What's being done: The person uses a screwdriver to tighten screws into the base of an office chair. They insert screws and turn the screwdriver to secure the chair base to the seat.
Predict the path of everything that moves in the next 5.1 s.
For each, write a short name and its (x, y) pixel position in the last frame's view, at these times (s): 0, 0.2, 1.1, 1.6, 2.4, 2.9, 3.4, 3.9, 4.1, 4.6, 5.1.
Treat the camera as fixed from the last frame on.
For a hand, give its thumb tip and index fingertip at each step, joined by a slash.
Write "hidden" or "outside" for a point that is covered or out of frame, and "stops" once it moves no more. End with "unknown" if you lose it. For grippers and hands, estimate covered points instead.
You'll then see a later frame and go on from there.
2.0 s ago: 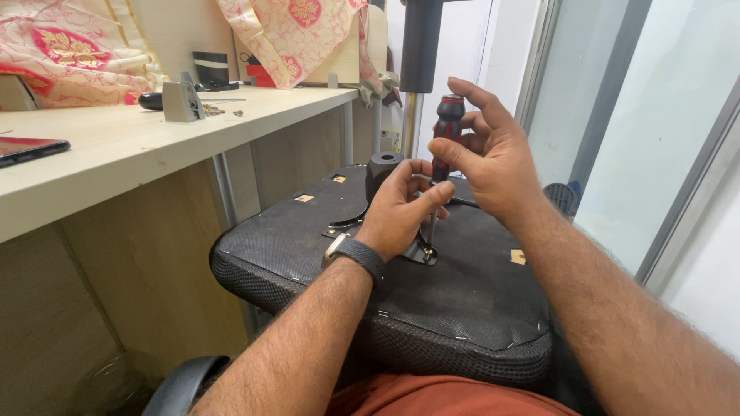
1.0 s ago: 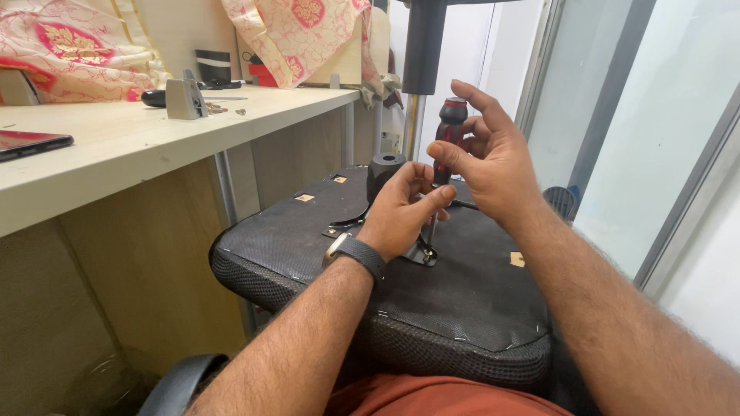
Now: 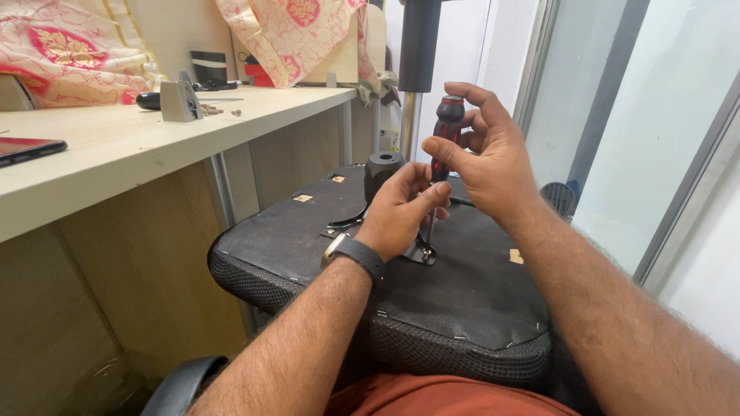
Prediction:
right hand: (431, 142)/(449, 88) (442, 132)/(453, 78) (433, 141)/(447, 86) (431, 144)/(445, 88) (439, 136)/(445, 85) (442, 132)/(451, 81) (433, 143)/(445, 84) (434, 142)/(448, 83) (431, 147)/(457, 84) stops

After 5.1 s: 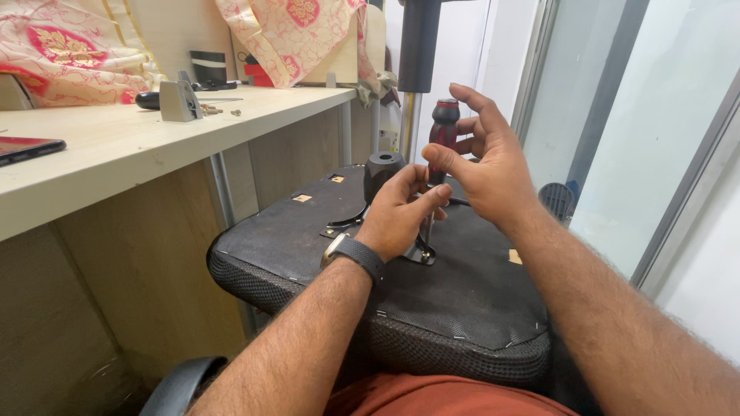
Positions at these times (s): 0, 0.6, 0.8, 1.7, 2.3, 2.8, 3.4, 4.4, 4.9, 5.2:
left hand: (445, 186)/(442, 185) (438, 178)/(444, 186) (441, 183)/(443, 184) (434, 176)/(446, 189) (432, 177)/(448, 188) (437, 177)/(448, 186) (442, 182)/(445, 186) (441, 182)/(450, 187) (437, 180)/(450, 189) (448, 188)/(444, 187)
right hand: (427, 150)/(453, 89) (432, 147)/(451, 86) (436, 147)/(451, 89) (445, 139)/(456, 84) (446, 136)/(455, 83) (440, 142)/(455, 85) (436, 144)/(450, 92) (438, 143)/(446, 94) (447, 134)/(446, 87) (428, 153)/(449, 99)

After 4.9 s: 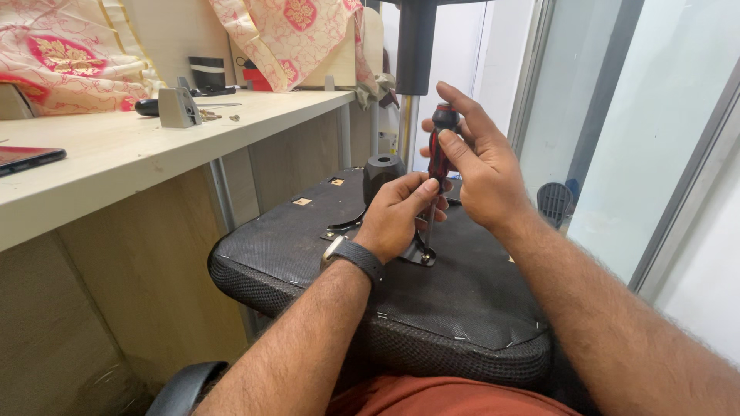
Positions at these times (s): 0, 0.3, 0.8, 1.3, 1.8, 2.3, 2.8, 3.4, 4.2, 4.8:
red and black screwdriver: (438, 170) (438, 177) (437, 175) (435, 170) (439, 171) (434, 169) (441, 153) (439, 179) (438, 171) (442, 171)
right hand: (442, 134)/(440, 88) (424, 154)/(444, 99) (427, 147)/(442, 95) (429, 144)/(438, 91) (447, 136)/(445, 89) (433, 141)/(441, 88) (416, 159)/(442, 101) (419, 153)/(441, 100) (448, 127)/(443, 90) (452, 132)/(452, 96)

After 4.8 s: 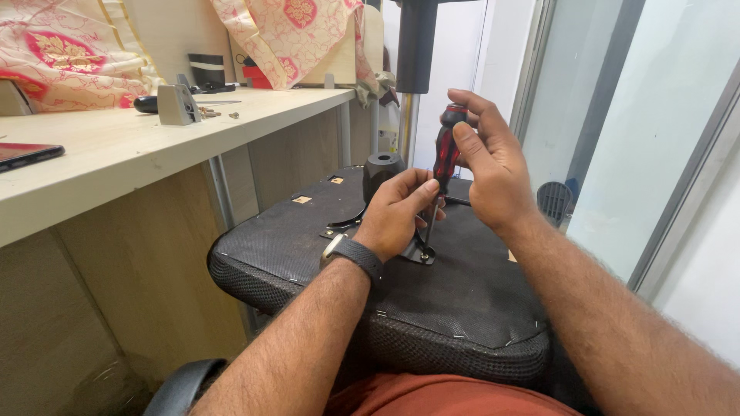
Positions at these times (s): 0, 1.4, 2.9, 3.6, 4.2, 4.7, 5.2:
right hand: (453, 131)/(453, 95) (432, 143)/(439, 96) (445, 132)/(439, 93) (433, 139)/(441, 101) (434, 140)/(435, 102) (436, 142)/(448, 101) (436, 142)/(439, 100)

